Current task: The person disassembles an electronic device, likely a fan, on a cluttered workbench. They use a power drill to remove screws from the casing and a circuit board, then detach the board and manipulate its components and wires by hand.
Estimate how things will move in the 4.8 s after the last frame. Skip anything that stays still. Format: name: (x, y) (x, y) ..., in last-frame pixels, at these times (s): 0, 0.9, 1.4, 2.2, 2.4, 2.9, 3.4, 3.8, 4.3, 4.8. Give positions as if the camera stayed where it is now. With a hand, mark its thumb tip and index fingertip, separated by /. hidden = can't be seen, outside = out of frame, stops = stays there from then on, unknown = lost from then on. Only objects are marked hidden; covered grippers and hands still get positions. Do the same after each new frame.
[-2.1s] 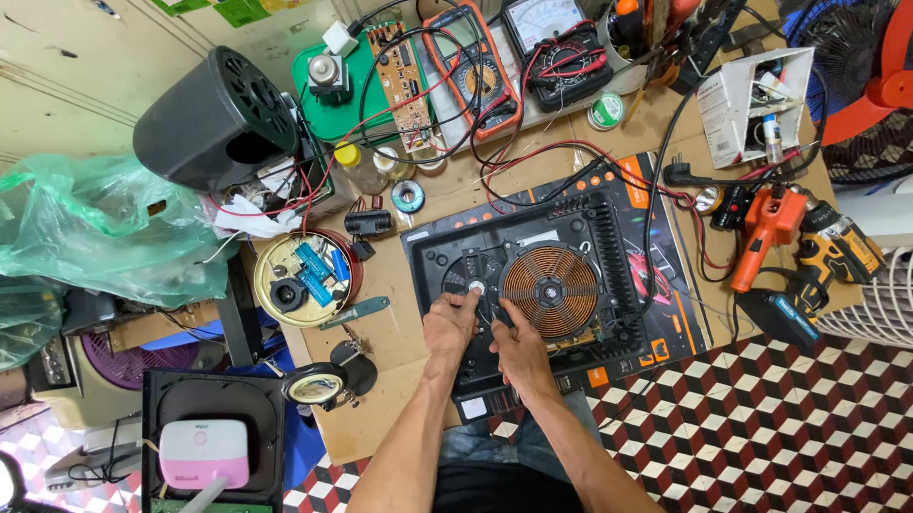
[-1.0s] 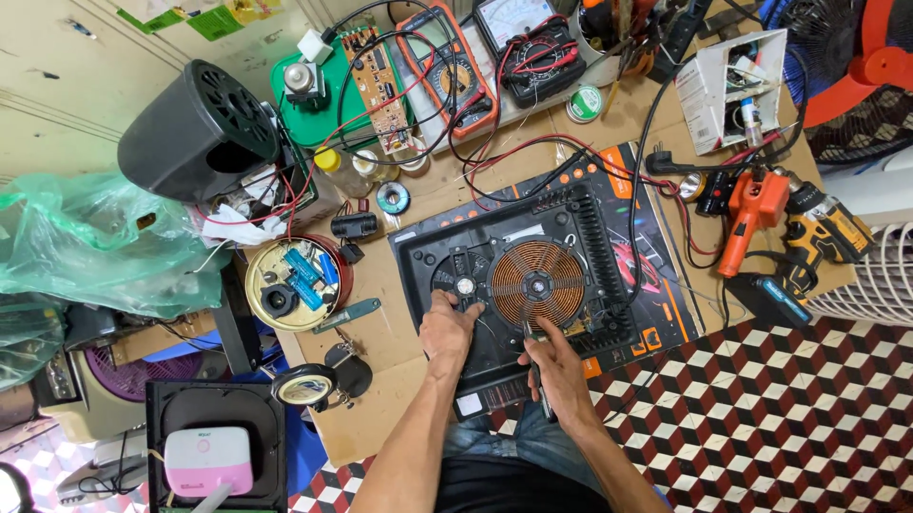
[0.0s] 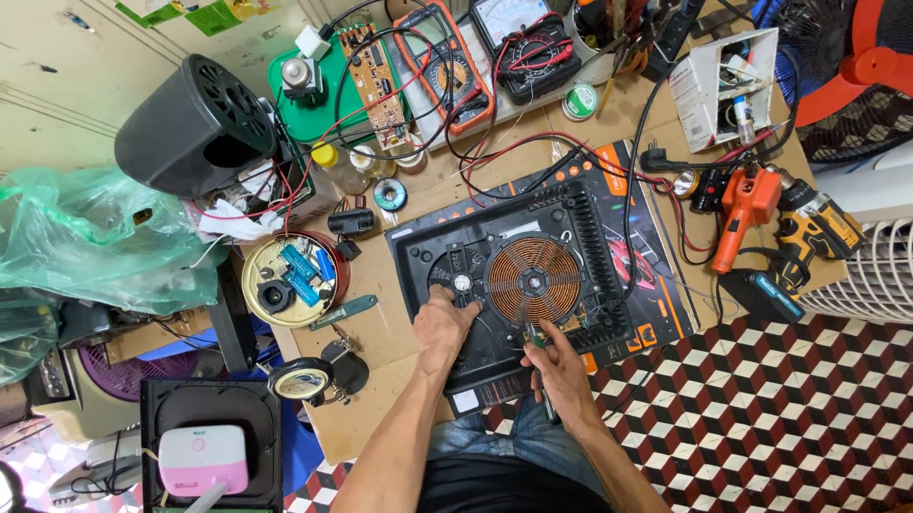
yellow and black cordless drill: (805, 237) (805, 237) (805, 237) (805, 237) (805, 237) (805, 237) (805, 237) (831, 250) (846, 245) outside
silver and green utility knife: (541, 372) (572, 375) (577, 311) hidden hidden hidden hidden hidden hidden hidden
left hand: (478, 307)/(447, 297) (467, 289)/(462, 289) (532, 312)/(533, 305) (543, 270)/(521, 255) (535, 303)/(497, 271) (524, 327)/(488, 314) (501, 331)/(489, 324) (509, 334)/(487, 322) (511, 337)/(502, 325) (510, 333)/(504, 323)
right hand: (528, 346)/(541, 321) (565, 352)/(575, 331) (573, 293)/(558, 299) outside outside (807, 121)/(800, 106) (730, 264)/(725, 247) (793, 248)/(796, 248) (789, 253)/(792, 250) outside

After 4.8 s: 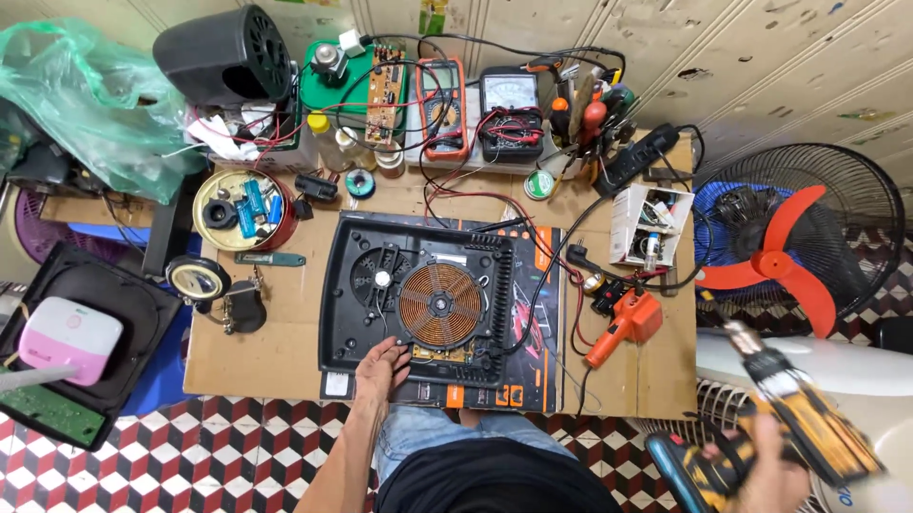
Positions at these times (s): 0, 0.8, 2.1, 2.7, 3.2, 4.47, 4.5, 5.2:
yellow and black cordless drill: (785, 435) (399, 390) (308, 414) (296, 405) (304, 405) (499, 302) (505, 300) (525, 277)
left hand: (395, 348)/(395, 339) (392, 359)/(392, 351) (392, 360)/(395, 346) (372, 359)/(385, 346) (385, 374)/(375, 351) (355, 332)/(353, 327) (352, 330)/(351, 325) (313, 349)/(327, 344)
right hand: (747, 421)/(748, 426) (434, 401)/(433, 375) (401, 407)/(380, 358) (394, 405)/(380, 353) (396, 411)/(385, 351) (515, 329)/(516, 301) (519, 326)/(520, 299) (530, 304)/(537, 283)

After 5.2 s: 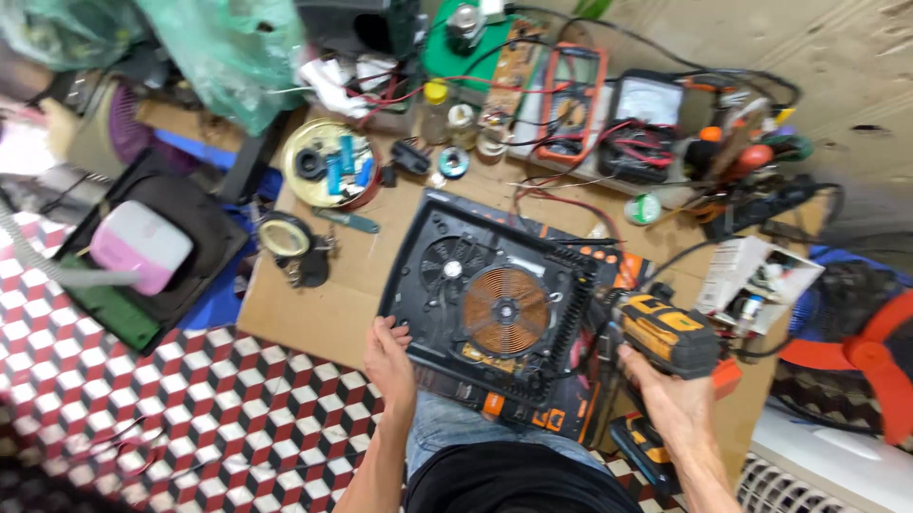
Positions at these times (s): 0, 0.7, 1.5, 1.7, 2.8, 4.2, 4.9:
yellow and black cordless drill: (665, 342) (657, 349) (594, 285) (558, 264) (514, 233) (618, 409) (604, 417)
left hand: (380, 322)/(392, 319) (520, 363)/(487, 296) (519, 361)/(471, 299) (518, 359)/(470, 298) (492, 257)/(504, 244) (406, 287)/(408, 271) (488, 346)/(509, 263)
right hand: (625, 350)/(637, 329) (620, 360)/(630, 333) (564, 307)/(566, 285) (548, 296)/(559, 266) (497, 267)/(532, 245) (573, 404)/(583, 393) (561, 422)/(569, 414)

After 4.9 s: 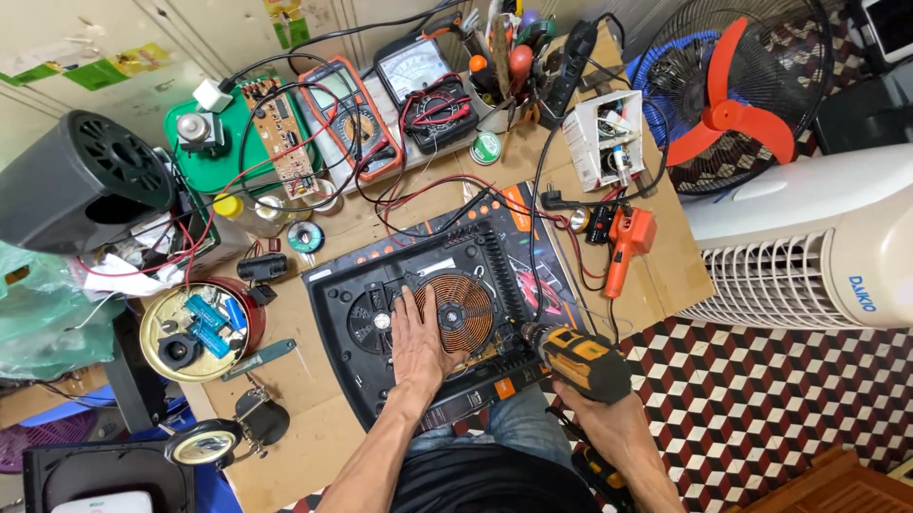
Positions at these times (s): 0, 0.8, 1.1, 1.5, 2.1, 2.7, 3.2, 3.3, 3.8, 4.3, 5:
yellow and black cordless drill: (585, 368) (573, 358) (580, 354) (619, 345) (725, 284) (684, 283) (703, 293) stops
round copper induction coil: (451, 316) (451, 316) (451, 316) (451, 316) (451, 316) (451, 316) (451, 316) (451, 316) (465, 312) (470, 309) (490, 307)
left hand: (467, 361)/(427, 284) (513, 325)/(514, 311) (512, 320)/(512, 316) (520, 321)/(522, 312) (523, 313)/(513, 311) (528, 309)/(517, 309) (386, 369)/(384, 363) (396, 368)/(383, 353) (428, 317)/(416, 302) (425, 300)/(416, 296) (466, 294)/(453, 278)
right hand: (562, 384)/(565, 368) (550, 380)/(561, 367) (563, 375)/(571, 362) (603, 374)/(606, 356) (715, 276)/(712, 270) (670, 305)/(672, 311) (610, 331)/(616, 320) (568, 332)/(568, 317) (514, 319)/(523, 304) (515, 315)/(513, 316) (534, 346)/(527, 304)

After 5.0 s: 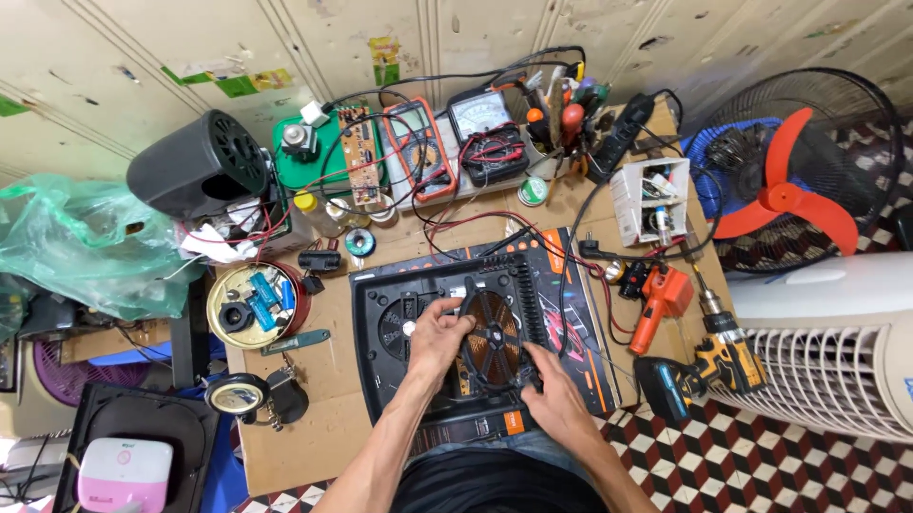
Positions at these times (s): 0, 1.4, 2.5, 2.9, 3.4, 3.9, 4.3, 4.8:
round copper induction coil: (494, 336) (484, 354) (479, 347) (487, 344) stops
left hand: (472, 319)/(465, 304) (445, 376)/(451, 365) (449, 371)/(448, 368) (463, 380)/(461, 374) (463, 378)/(463, 367) (468, 380)/(468, 372) stops
right hand: (529, 383)/(529, 340) (473, 410)/(493, 363) (470, 407)/(484, 359) (471, 399)/(490, 355) stops

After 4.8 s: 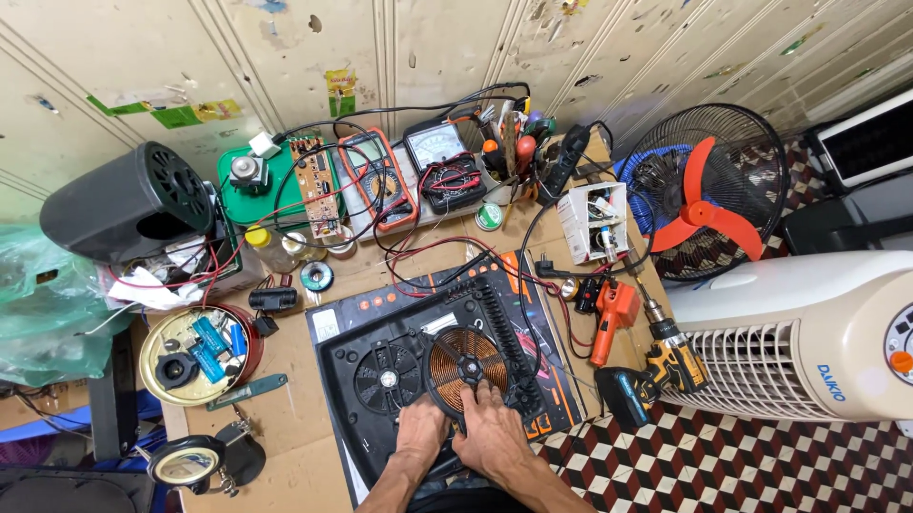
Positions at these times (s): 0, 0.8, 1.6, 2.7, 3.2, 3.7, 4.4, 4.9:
round copper induction coil: (469, 369) (471, 367) (475, 354) (536, 307) (546, 331) (511, 369) (470, 365) (468, 336)
left hand: (446, 411)/(443, 407) (451, 409)/(446, 403) (454, 389)/(446, 379) (432, 419)/(432, 411) (495, 355)/(495, 349) (436, 344)/(495, 349) (464, 336)/(457, 349) (518, 304)/(496, 306)
right hand: (463, 431)/(467, 383) (464, 427)/(473, 388) (484, 398)/(482, 371) (579, 288)/(568, 281) (601, 344)/(591, 332) (542, 422)/(530, 401) (512, 389)/(513, 338) (530, 338)/(545, 303)

